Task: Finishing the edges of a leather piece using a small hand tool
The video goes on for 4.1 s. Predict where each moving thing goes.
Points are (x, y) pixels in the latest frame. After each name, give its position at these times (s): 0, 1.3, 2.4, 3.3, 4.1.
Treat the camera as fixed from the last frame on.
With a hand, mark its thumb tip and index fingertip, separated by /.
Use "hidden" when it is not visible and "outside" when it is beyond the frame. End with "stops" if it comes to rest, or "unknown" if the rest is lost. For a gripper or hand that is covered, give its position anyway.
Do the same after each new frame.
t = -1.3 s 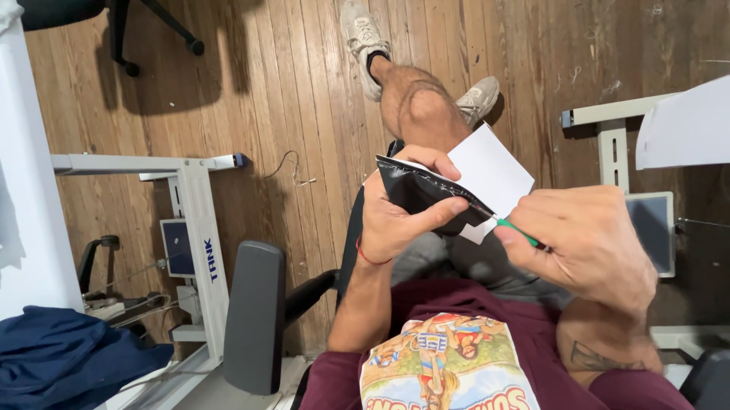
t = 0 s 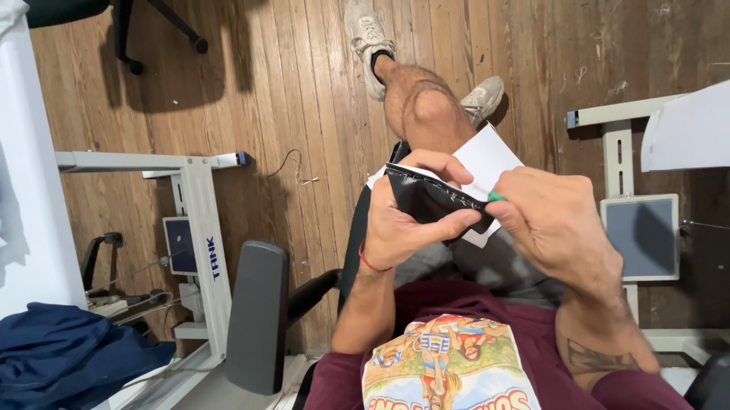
black leather piece with white backing: (433, 198) (446, 182) (431, 192) (431, 187) (416, 180)
green-handled seam ripper: (494, 196) (605, 137) (508, 210) (494, 201) (571, 165)
left hand: (477, 216)/(460, 179) (484, 193)/(479, 162) (461, 207)/(451, 183) (466, 200)/(456, 180) (442, 165)/(420, 148)
right hand: (497, 207)/(506, 213) (496, 164)/(565, 158) (510, 212)/(541, 229) (504, 208)/(519, 218) (490, 184)/(557, 182)

